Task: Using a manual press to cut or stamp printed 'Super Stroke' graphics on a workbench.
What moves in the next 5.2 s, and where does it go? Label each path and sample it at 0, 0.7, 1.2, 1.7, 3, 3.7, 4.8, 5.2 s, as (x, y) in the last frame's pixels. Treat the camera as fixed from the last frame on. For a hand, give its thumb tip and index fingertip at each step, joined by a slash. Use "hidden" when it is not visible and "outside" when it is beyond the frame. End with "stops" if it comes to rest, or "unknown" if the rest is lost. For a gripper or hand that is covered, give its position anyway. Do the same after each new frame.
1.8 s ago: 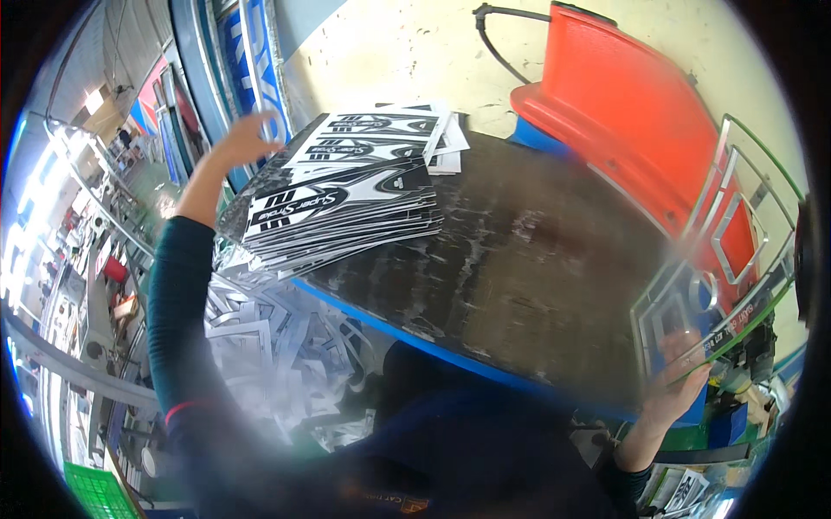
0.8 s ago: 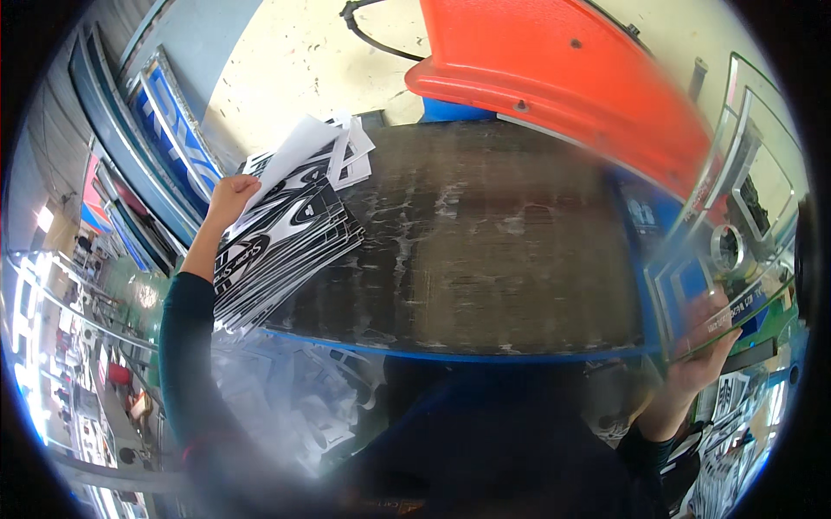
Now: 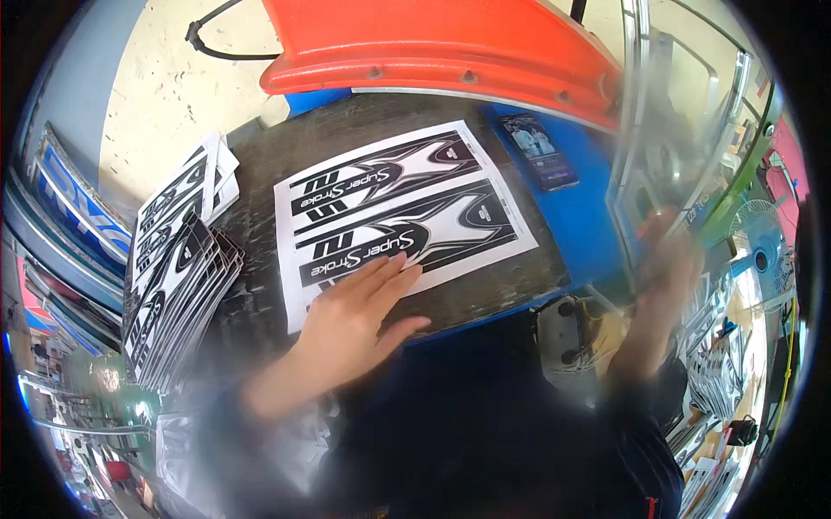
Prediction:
clear cutting die with green edge: (688, 136) (417, 192) (394, 253) (393, 258) (414, 253) stops
printed Super Stroke sheet with white border: (396, 214) (395, 231) (398, 223) stops
left hand: (409, 313)/(412, 262) (334, 326)/(309, 262) (327, 356)/(286, 267) (326, 361)/(292, 275) (323, 357)/(287, 281) stops
right hand: (688, 249)/(658, 213) (507, 258)/(522, 196) (470, 291)/(471, 232) (470, 294)/(470, 239) (517, 279)/(520, 179) (516, 284)/(511, 188) stops

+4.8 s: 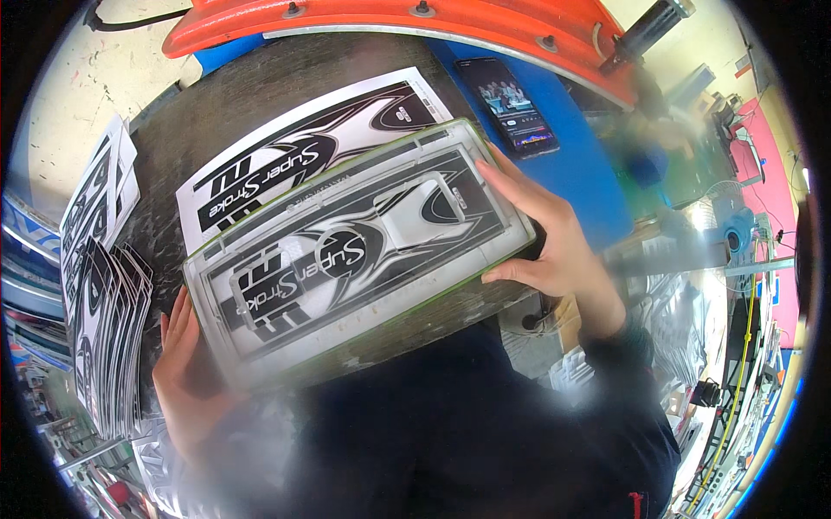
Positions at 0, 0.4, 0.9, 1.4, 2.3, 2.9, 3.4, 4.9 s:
clear cutting die with green edge: (353, 250) (353, 251) (344, 260) stops
orange press swing head: (415, 17) (415, 17) (415, 17) (415, 17) (415, 17) outside (318, 18) (280, 184)
left hand: (256, 397)/(201, 302) (258, 397)/(199, 302) (256, 394)/(199, 301) (260, 391)/(205, 299) (230, 398)/(179, 298) (177, 398)/(136, 299) (230, 482)/(103, 317) unknown

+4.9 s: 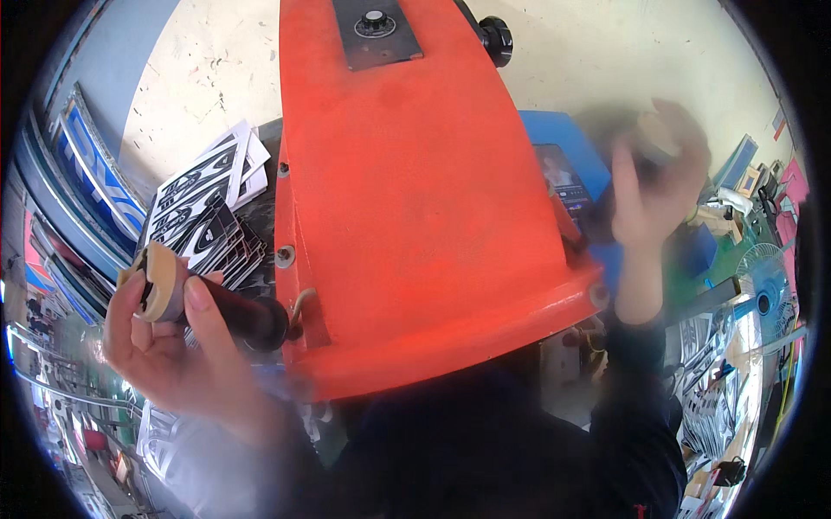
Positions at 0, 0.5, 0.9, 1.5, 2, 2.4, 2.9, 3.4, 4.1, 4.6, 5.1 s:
clear cutting die with green edge: (433, 267) (433, 267) (433, 267) (433, 267) (433, 267) (433, 267) (415, 254) (541, 139) (589, 109) (586, 101) (594, 114)
orange press swing head: (415, 195) (439, 188) (473, 160) (488, 109) (502, 74) (490, 98) stops
printed Super Stroke sheet with white border: (416, 234) (416, 234) (416, 234) (416, 234) (416, 234) (416, 234) (416, 234) (416, 234) (364, 268) (377, 284) (389, 276)
Super Stroke graphic cutout: hidden hidden hidden hidden hidden hidden hidden (439, 262) (190, 211) (177, 257) (177, 257)
Super Stroke graphic cutout: hidden hidden hidden hidden hidden hidden hidden (409, 200) (375, 239) (388, 247) (406, 238)
left hand: (178, 280)/(123, 271) (192, 379)/(129, 273) (357, 343)/(280, 248) (345, 354)/(312, 271) (334, 356)/(318, 270) (337, 354)/(312, 270) (337, 342)/(295, 242) (350, 281)/(341, 255) (113, 284)/(113, 275) (215, 308)/(210, 266) (430, 301)/(419, 247)
right hand: (622, 141)/(666, 111) (649, 122)/(698, 94) (662, 100)/(699, 85) (701, 117)/(664, 105) (669, 74)/(661, 84) (600, 155)/(623, 119) (493, 306)/(502, 247) (561, 251)/(547, 210) (611, 224)/(579, 200) (609, 225)/(576, 201) (615, 225)/(585, 200)

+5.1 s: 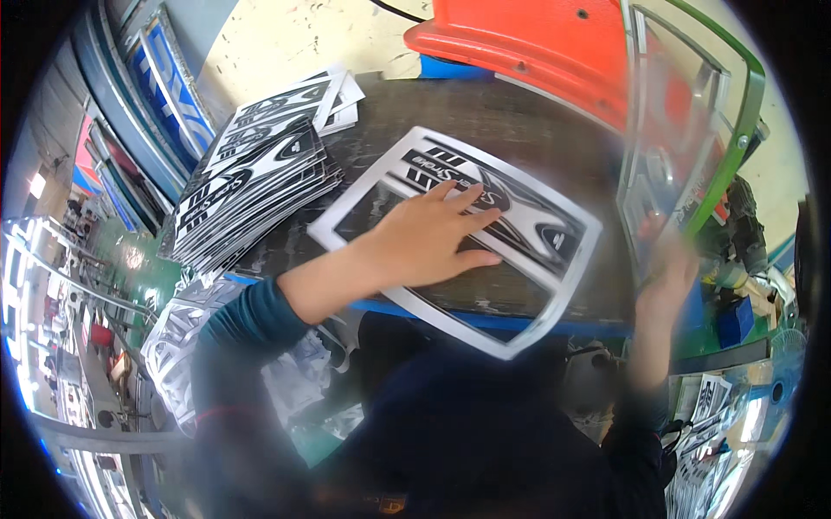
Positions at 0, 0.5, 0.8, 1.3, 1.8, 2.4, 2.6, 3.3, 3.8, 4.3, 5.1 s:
clear cutting die with green edge: (682, 136) (676, 159) (539, 186) (496, 240) (494, 239) (501, 243) (505, 242) (512, 244) (517, 241) (518, 239) (490, 241)
printed Super Stroke sheet with white border: (461, 234) (506, 269) (504, 274) (500, 283) stops
Super Stroke graphic cutout: (487, 201) (511, 231) (504, 235) (501, 241) stops
left hand: (495, 267)/(497, 213) (394, 267)/(412, 205) (386, 291)/(397, 220) (381, 309)/(376, 206) (379, 303)/(377, 212) (366, 303)/(374, 219) (369, 304)/(373, 223) (391, 303)/(363, 220) (401, 304)/(363, 218) (402, 302)/(364, 214) (372, 315)/(376, 219)
right hand: (682, 243)/(658, 215) (685, 277)/(689, 240) (609, 285)/(641, 234) (546, 300)/(570, 244) (541, 299)/(564, 244) (579, 296)/(600, 202) (586, 301)/(610, 209) (588, 304)/(609, 214) (589, 304)/(609, 216) (589, 305)/(610, 216) (597, 298)/(619, 220)

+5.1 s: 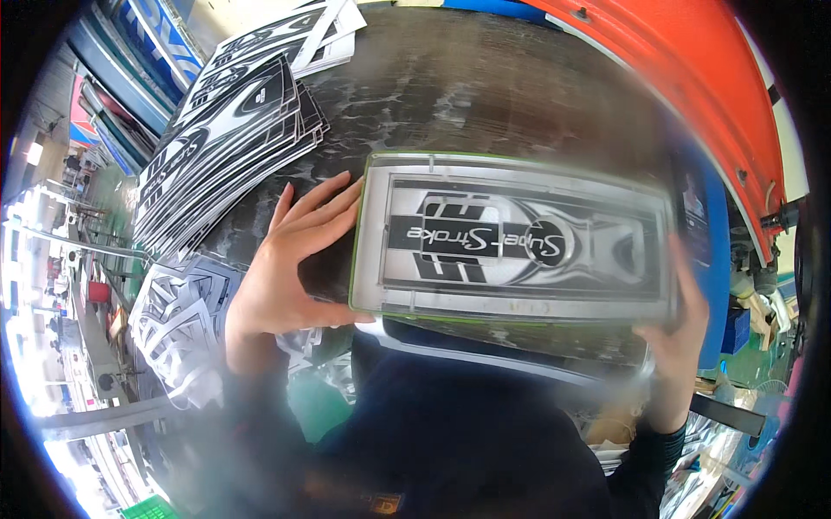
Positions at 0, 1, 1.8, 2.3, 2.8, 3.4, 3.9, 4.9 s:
orange press swing head: (688, 71) (688, 71) (688, 71) (671, 43) (682, 50) (673, 186) (589, 171) (567, 185)

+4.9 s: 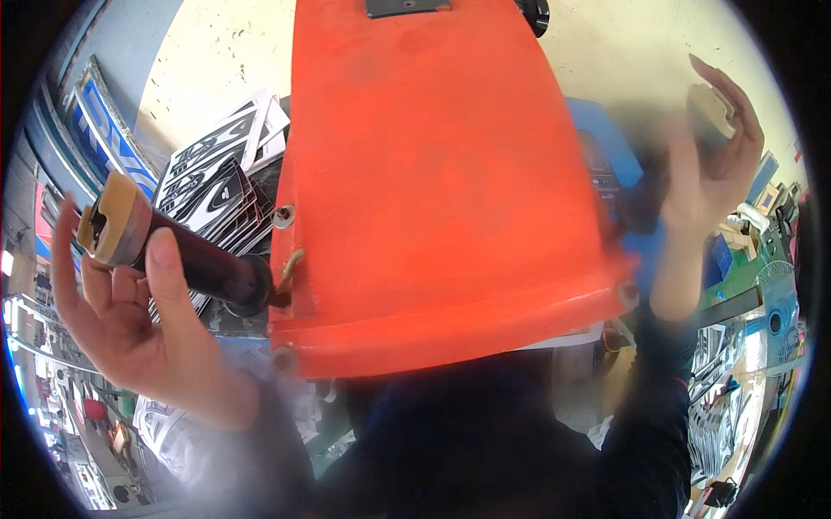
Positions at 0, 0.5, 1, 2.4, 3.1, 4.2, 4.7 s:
clear cutting die with green edge: (452, 250) (452, 250) (452, 250) (454, 245) (562, 104) (636, 125) (636, 135)
orange press swing head: (435, 188) (507, 147) (528, 79) (509, 49) stops
left hand: (147, 232)/(67, 216) (352, 343)/(270, 202) (346, 342)/(289, 219) (346, 343)/(293, 225) (348, 271)/(341, 225) (342, 259)/(343, 243) (362, 298)/(385, 279)
right hand: (676, 106)/(723, 81) (701, 92)/(748, 86) (727, 108)/(703, 107) (503, 301)/(523, 241) (599, 232)/(571, 194) (653, 215)/(598, 178) (674, 223)/(602, 193)

